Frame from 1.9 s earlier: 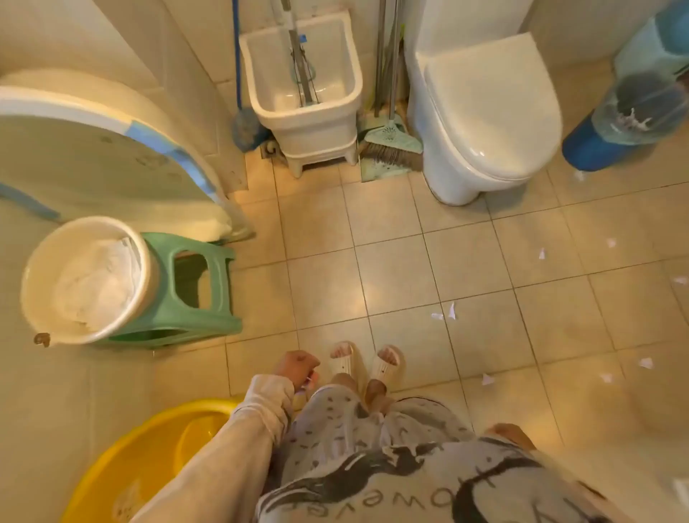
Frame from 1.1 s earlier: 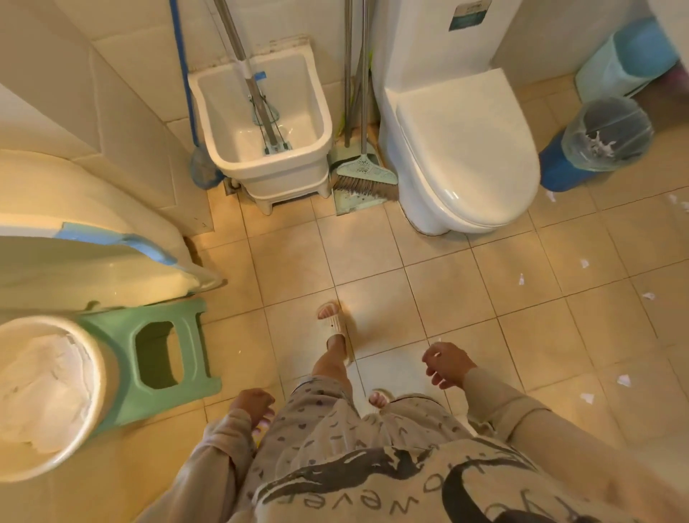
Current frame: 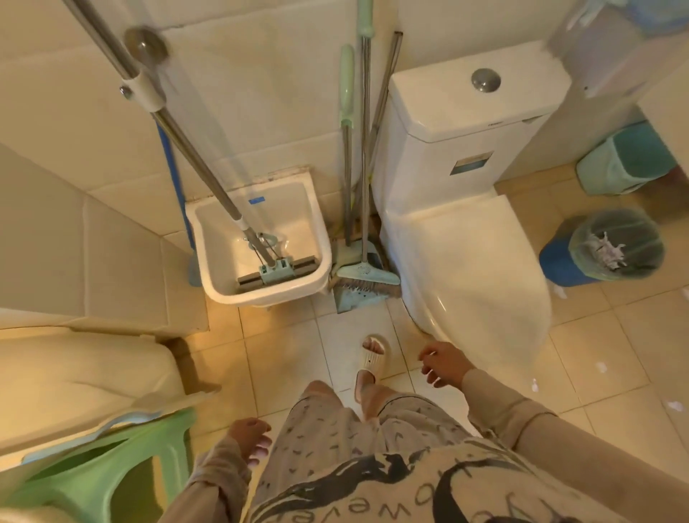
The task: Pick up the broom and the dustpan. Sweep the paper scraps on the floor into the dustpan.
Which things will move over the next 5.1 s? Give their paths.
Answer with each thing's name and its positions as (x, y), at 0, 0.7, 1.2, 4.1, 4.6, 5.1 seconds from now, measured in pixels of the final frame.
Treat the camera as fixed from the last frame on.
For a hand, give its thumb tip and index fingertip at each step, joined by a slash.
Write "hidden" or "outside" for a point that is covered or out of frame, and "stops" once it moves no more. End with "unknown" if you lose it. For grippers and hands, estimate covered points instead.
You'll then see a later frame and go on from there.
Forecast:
green broom with metal handle: (365, 173) (365, 173) (365, 173) hidden outside outside
green long-handled dustpan: (357, 283) (357, 283) (357, 283) (347, 495) outside outside
left hand: (260, 430)/(268, 438) (303, 263)/(303, 268) (335, 88)/(343, 47) (389, 459)/(403, 430) outside outside/(488, 512)
right hand: (425, 357)/(418, 359) (424, 304)/(422, 307) (375, 83)/(366, 91) unknown

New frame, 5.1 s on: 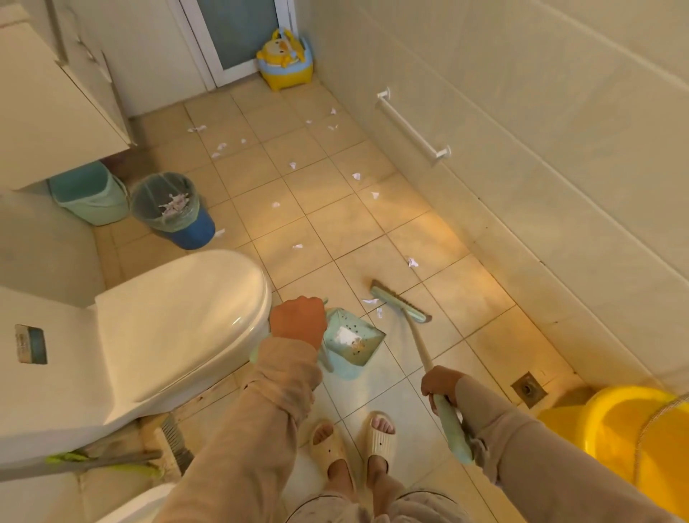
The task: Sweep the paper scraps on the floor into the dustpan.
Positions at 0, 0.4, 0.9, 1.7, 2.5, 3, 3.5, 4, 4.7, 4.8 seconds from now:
green broom with metal handle: (423, 354) (426, 367) (415, 347) (436, 387) (510, 283) (504, 251) (498, 275) (489, 271) (415, 183) (409, 167)
green long-handled dustpan: (349, 343) (352, 350) (346, 349) (339, 351) (416, 267) (428, 240) (419, 244) (410, 238) (347, 191) (343, 182)
left hand: (316, 310)/(309, 307) (318, 310)/(312, 306) (316, 309)/(312, 308) (314, 309)/(309, 305) (392, 237)/(374, 235) (404, 205)/(391, 205) (400, 208)/(388, 208) (386, 228)/(367, 236) (319, 188)/(309, 205) (318, 181)/(309, 197)
right hand: (428, 391)/(429, 392) (435, 393)/(441, 388) (428, 377)/(423, 379) (447, 426)/(457, 429) (520, 306)/(529, 297) (517, 266)/(514, 267) (526, 304)/(539, 291) (505, 299)/(517, 285) (437, 197)/(444, 182) (428, 178)/(434, 162)

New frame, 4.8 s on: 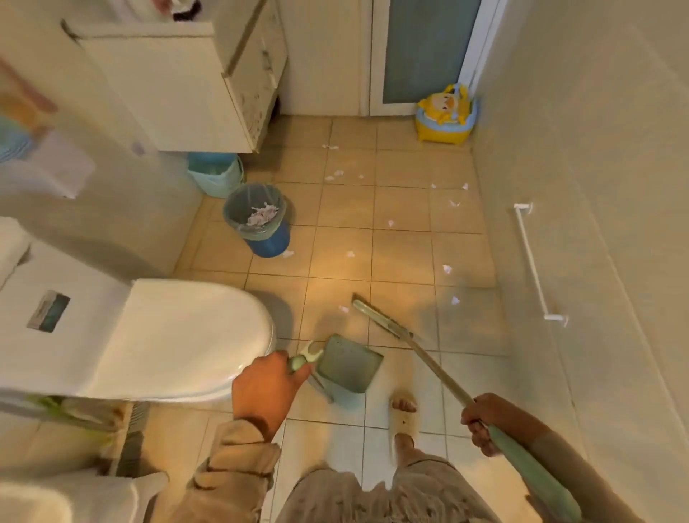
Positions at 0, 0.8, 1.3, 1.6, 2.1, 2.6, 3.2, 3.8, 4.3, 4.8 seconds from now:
green broom with metal handle: (452, 386) (440, 314) (460, 346) (472, 363) (546, 326) (547, 293) (560, 307) (574, 213) (572, 209) (565, 242)
green long-handled dustpan: (348, 367) (348, 321) (338, 328) (354, 313) (438, 285) (463, 265) (453, 256) (481, 219) (494, 214) (481, 214)
left hand: (312, 356)/(288, 374) (304, 314)/(283, 332) (299, 311)/(280, 329) (320, 298)/(303, 312) (412, 251)/(390, 252) (445, 226)/(420, 224) (435, 213)/(413, 212) (456, 192)/(433, 195) (460, 190)/(435, 196) (448, 194)/(425, 200)
right hand: (466, 426)/(479, 425) (462, 334)/(463, 341) (496, 379)/(512, 368) (496, 402)/(514, 394) (550, 365)/(566, 359) (547, 312)/(549, 317) (573, 345)/(596, 336) (581, 240)/(597, 228) (578, 219)/(582, 224) (586, 267)/(607, 251)

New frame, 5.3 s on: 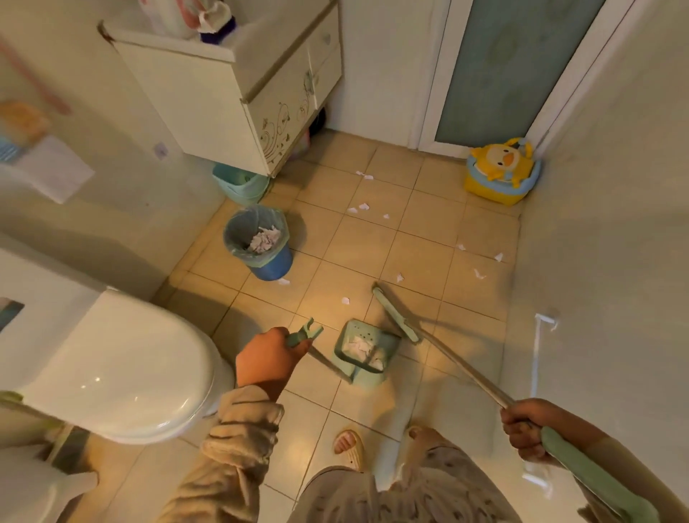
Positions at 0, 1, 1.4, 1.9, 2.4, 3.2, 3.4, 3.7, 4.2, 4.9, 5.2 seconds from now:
green broom with metal handle: (479, 380) (431, 275) (437, 284) (396, 251) (341, 207) (364, 186) (353, 195) (375, 229) (412, 242) (449, 260) (441, 295)
green long-handled dustpan: (365, 352) (351, 301) (340, 304) (318, 296) (309, 259) (317, 256) (315, 255) (317, 252) (307, 243) (356, 253) (360, 251)
left hand: (310, 332)/(289, 345) (292, 296)/(276, 308) (283, 293)/(268, 309) (273, 297)/(261, 318) (274, 265)/(265, 289) (276, 262)/(267, 286) (277, 262)/(267, 285) (279, 260)/(270, 281) (264, 237)/(254, 252) (328, 220)/(309, 226) (334, 220)/(316, 226)
right hand: (499, 417)/(522, 418) (453, 292)/(455, 285) (463, 301)/(474, 283) (423, 260)/(422, 254) (360, 213)/(359, 209) (385, 183)/(385, 174) (372, 195)/(371, 193) (395, 226)/(392, 231) (433, 256)/(431, 245) (456, 285)/(459, 282) (458, 328)/(459, 318)

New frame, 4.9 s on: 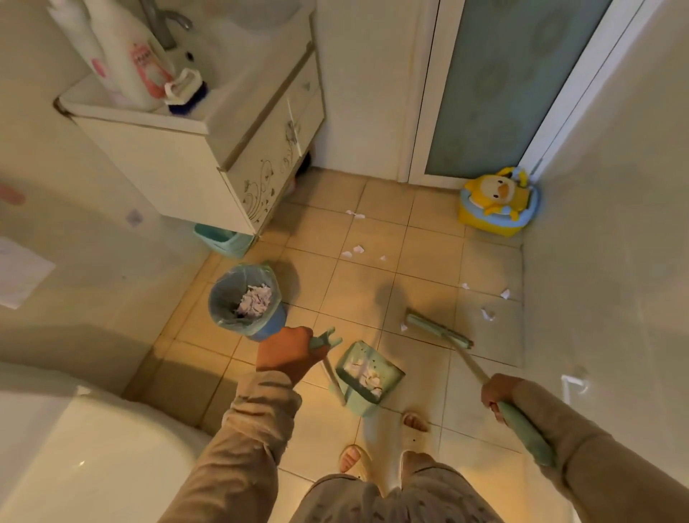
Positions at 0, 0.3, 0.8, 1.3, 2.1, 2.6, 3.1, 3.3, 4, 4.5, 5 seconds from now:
green broom with metal handle: (477, 371) (473, 419) (503, 428) (565, 401) (575, 296) (536, 325) (584, 301) (585, 271) (554, 300) (577, 249) (553, 273)
green long-handled dustpan: (367, 377) (371, 372) (376, 373) (449, 326) (498, 251) (482, 242) (492, 237) (486, 226) (477, 224) (491, 222) (496, 220)
left hand: (329, 338)/(307, 343) (337, 336)/(315, 340) (346, 337)/(323, 343) (427, 298)/(400, 299) (488, 217)/(466, 215) (483, 199)/(463, 199) (482, 189)/(461, 189) (473, 182)/(451, 185) (468, 183)/(448, 184) (481, 189)/(460, 190) (485, 181)/(463, 183)
right hand: (490, 402)/(495, 406) (501, 467)/(503, 462) (523, 474)/(529, 466) (573, 450)/(590, 450) (565, 312)/(565, 314) (531, 351)/(535, 343) (580, 331)/(591, 324) (584, 299)/(593, 290) (568, 334)/(574, 322) (578, 278)/(584, 269) (560, 302)/(568, 291)

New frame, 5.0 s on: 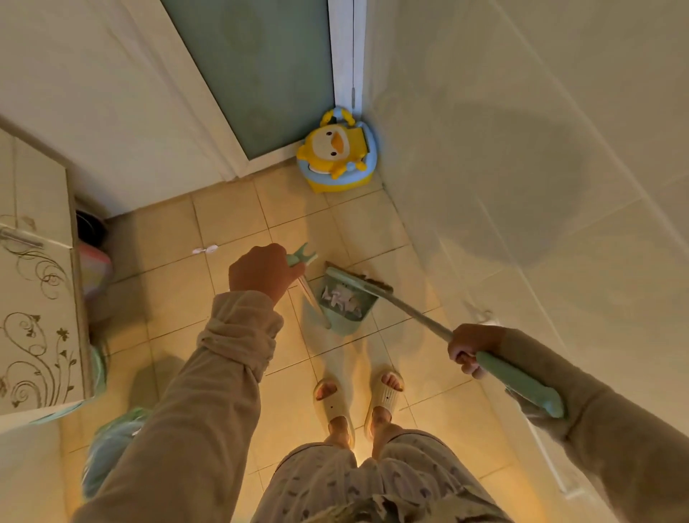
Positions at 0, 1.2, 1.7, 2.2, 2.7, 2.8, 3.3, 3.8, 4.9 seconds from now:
green broom with metal handle: (436, 328) (430, 350) (378, 278) (336, 195) (285, 202) (292, 213) (298, 224) (232, 179) (275, 137)
green long-handled dustpan: (346, 301) (304, 314) (272, 292) (266, 273) (256, 308) (253, 311) (239, 331) (245, 281) (259, 246)
left hand: (304, 259)/(280, 267) (266, 266)/(248, 274) (205, 316)/(188, 344) (224, 332)/(233, 356) (203, 359)/(213, 388) (204, 359)/(210, 385) (193, 362)/(196, 390) (215, 332)/(225, 353) (214, 289)/(226, 313)
right hand: (458, 360)/(462, 357) (443, 389)/(458, 391) (403, 307)/(409, 299) (369, 202)/(368, 188) (314, 207)/(310, 200) (319, 218)/(320, 214) (323, 220)/(318, 208) (265, 173)/(260, 157) (299, 131)/(295, 106)

